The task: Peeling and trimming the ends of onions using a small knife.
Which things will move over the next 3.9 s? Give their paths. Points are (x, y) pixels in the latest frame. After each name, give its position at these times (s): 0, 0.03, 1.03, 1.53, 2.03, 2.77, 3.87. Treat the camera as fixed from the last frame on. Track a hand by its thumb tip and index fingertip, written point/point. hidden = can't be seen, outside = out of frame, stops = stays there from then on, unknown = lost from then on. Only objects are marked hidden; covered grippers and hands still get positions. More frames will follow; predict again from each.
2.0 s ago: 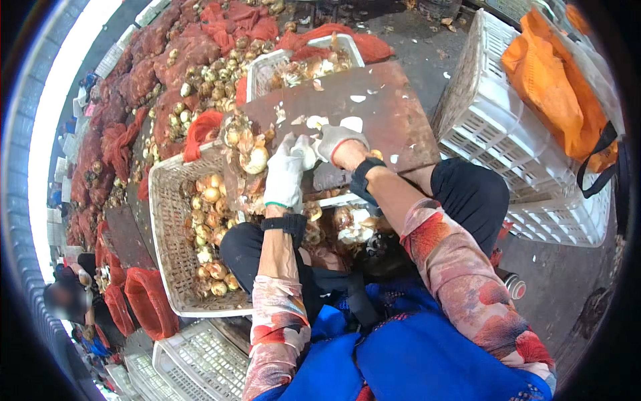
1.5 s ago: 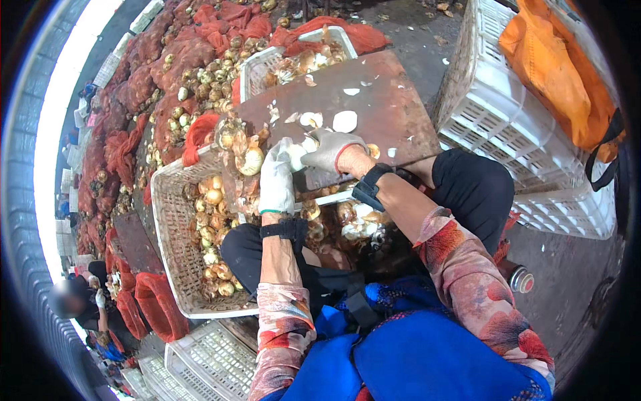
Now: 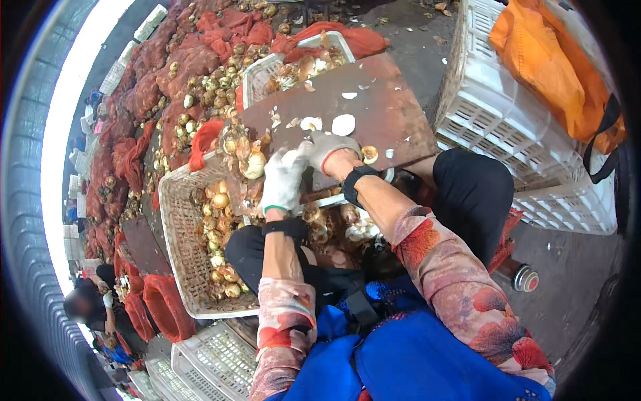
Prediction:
peeled white onion: (291, 157) (291, 159) (296, 159) (170, 268) hidden hidden hidden
yellow onion: (254, 164) (254, 164) (254, 164) (254, 164) (254, 164) (262, 163) (289, 156)
small knife with wooden handle: hidden hidden hidden (330, 123) (320, 122) (331, 127) (316, 156)
left hand: (301, 151)/(291, 150) (296, 154)/(288, 151) (300, 164)/(300, 151) (175, 266)/(159, 258) (202, 372)/(198, 373) (257, 162)/(254, 158) (286, 139)/(288, 134)
right hand: (310, 147)/(317, 142) (311, 149)/(317, 142) (309, 156)/(319, 143) (326, 144)/(331, 121) (329, 143)/(334, 120) (329, 150)/(342, 131) (324, 163)/(331, 165)

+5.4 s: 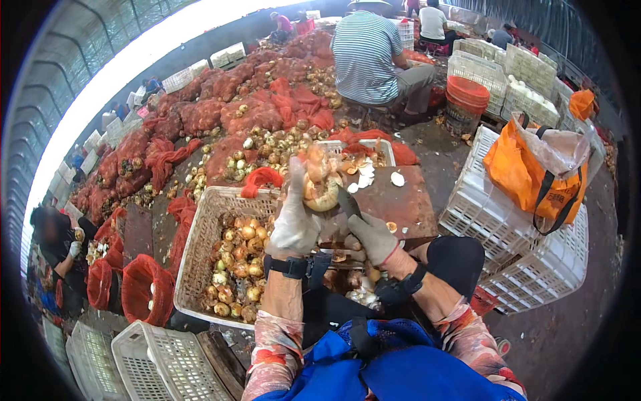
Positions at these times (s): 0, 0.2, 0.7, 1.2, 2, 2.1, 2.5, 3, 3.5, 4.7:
yellow onion: (320, 190) (315, 203) (317, 201) (310, 202) (322, 208) (326, 206) (315, 205) (328, 214) (347, 227) (354, 226)
small knife with wooden handle: (352, 209) (348, 219) (348, 220) (345, 222) (337, 230) (345, 231) (351, 226) (337, 239) (365, 212) (377, 222)
left hand: (287, 169)/(320, 161) (286, 173)/(314, 167) (280, 178)/(316, 170) (278, 185)/(319, 177) (314, 224)/(318, 207) (328, 231)/(318, 212) (327, 224)/(313, 205) (321, 239)/(316, 222) (321, 192)/(345, 191) (341, 220)/(344, 206)
right hand: (348, 220)/(343, 233) (346, 229)/(343, 241) (344, 228)/(337, 242) (347, 231)/(336, 240) (341, 249)/(342, 259) (351, 252)/(352, 260) (354, 244)/(351, 254) (348, 263)/(343, 264) (357, 215)/(351, 212) (368, 224)/(358, 213)

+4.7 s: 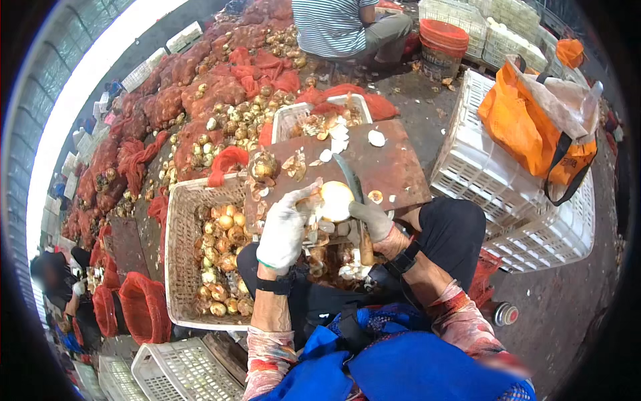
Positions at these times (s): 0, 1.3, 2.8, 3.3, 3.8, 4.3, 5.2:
yellow onion: (334, 202) (321, 197) (326, 191) (327, 194) (325, 193) (334, 193) (333, 193)
small knife with wooden handle: (358, 198) (351, 249) (332, 205) (335, 190) (346, 189) hidden hidden
left hand: (312, 207)/(313, 187) (314, 200)/(308, 185) (313, 183)/(316, 180) (318, 182)/(318, 179) (315, 185)/(317, 180) (327, 188)/(331, 181) (327, 190)/(330, 181)
right hand: (346, 205)/(334, 189) (328, 208)/(324, 208) (335, 220)/(340, 203) (341, 209)/(340, 187) (342, 195)/(349, 189) stops

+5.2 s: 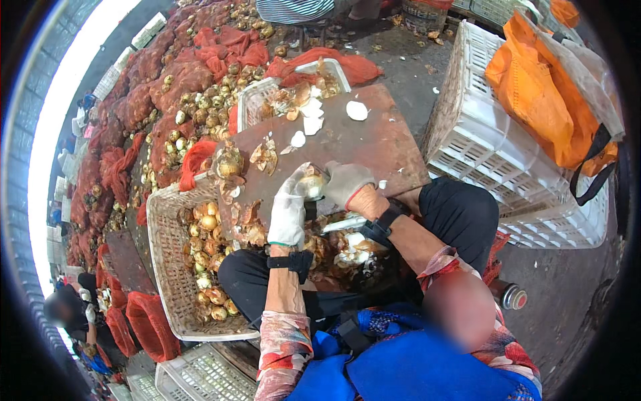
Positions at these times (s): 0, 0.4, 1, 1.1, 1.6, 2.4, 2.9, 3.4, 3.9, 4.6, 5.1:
left hand: (303, 183)/(306, 170) (298, 193)/(295, 178) (298, 184)/(290, 171) (296, 186)/(288, 172) (299, 182)/(301, 168) (296, 183)/(299, 170) (291, 184)/(296, 172) (292, 180)/(297, 170) (290, 175)/(297, 169) stops
right hand: (325, 183)/(332, 176) (331, 174)/(335, 170) (342, 176)/(345, 174) (344, 173)/(348, 169) (323, 176)/(329, 170) (320, 181)/(316, 175) (344, 158)/(349, 156) (329, 216)/(337, 212) (330, 218)/(333, 214) (327, 209)/(332, 209) (323, 213)/(328, 211)

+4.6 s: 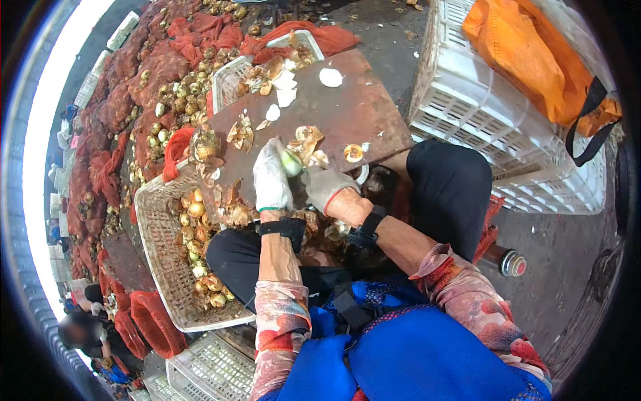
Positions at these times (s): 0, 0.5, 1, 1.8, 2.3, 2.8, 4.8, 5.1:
yellow onion: (290, 162) (288, 163) (292, 162) (283, 159) (289, 153) (294, 146) (287, 149) (272, 170)
small knife with wooden handle: (303, 171) (301, 174) (303, 169) (305, 160) (303, 156) hidden (300, 135) (298, 151)
left hand: (272, 145)/(280, 140) (268, 145)/(280, 141) (274, 139)/(286, 141) (264, 141)/(272, 137) (274, 131)/(274, 146) (280, 130)/(282, 142) (269, 133)/(275, 125) (252, 162)/(263, 144)
right hand: (311, 182)/(316, 181) (305, 185)/(312, 184) (310, 178)/(312, 174) (297, 175)/(303, 167) (293, 165)/(306, 162) (304, 148)/(310, 150) (301, 151)/(303, 144) (288, 172)/(287, 170)

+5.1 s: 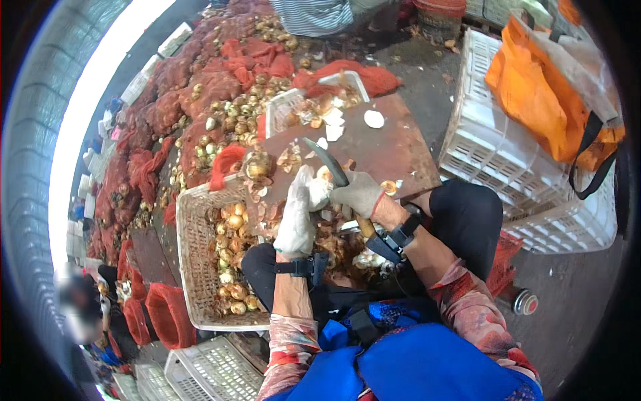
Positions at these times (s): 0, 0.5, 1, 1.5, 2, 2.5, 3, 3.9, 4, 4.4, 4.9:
yellow onion: (317, 192) (284, 233) (281, 253) (275, 252) (284, 244) (289, 239) (294, 246) (283, 259) (281, 258) (276, 264) (276, 268)
small knife with wooden handle: (340, 179) (350, 174) (305, 224) (309, 231) (305, 218) (318, 192) (312, 216) (295, 202) (308, 222) (306, 229) (298, 224)
left hand: (302, 183)/(311, 170) (246, 233)/(276, 204) (232, 247)/(276, 221) (235, 253)/(267, 223) (256, 249)/(263, 217) (264, 244)/(268, 215) (268, 250)/(276, 218) (244, 256)/(270, 224) (242, 259)/(263, 225) (233, 260)/(267, 232) (236, 263)/(273, 234)
right hand: (331, 196)/(330, 195) (341, 194)/(347, 178) (303, 250)/(309, 230) (304, 254)/(313, 233) (301, 246)/(314, 227) (310, 221)/(322, 201) (306, 245)/(316, 209) (289, 235)/(301, 207) (301, 252)/(301, 210) (297, 245)/(305, 228) (295, 241)/(302, 223)

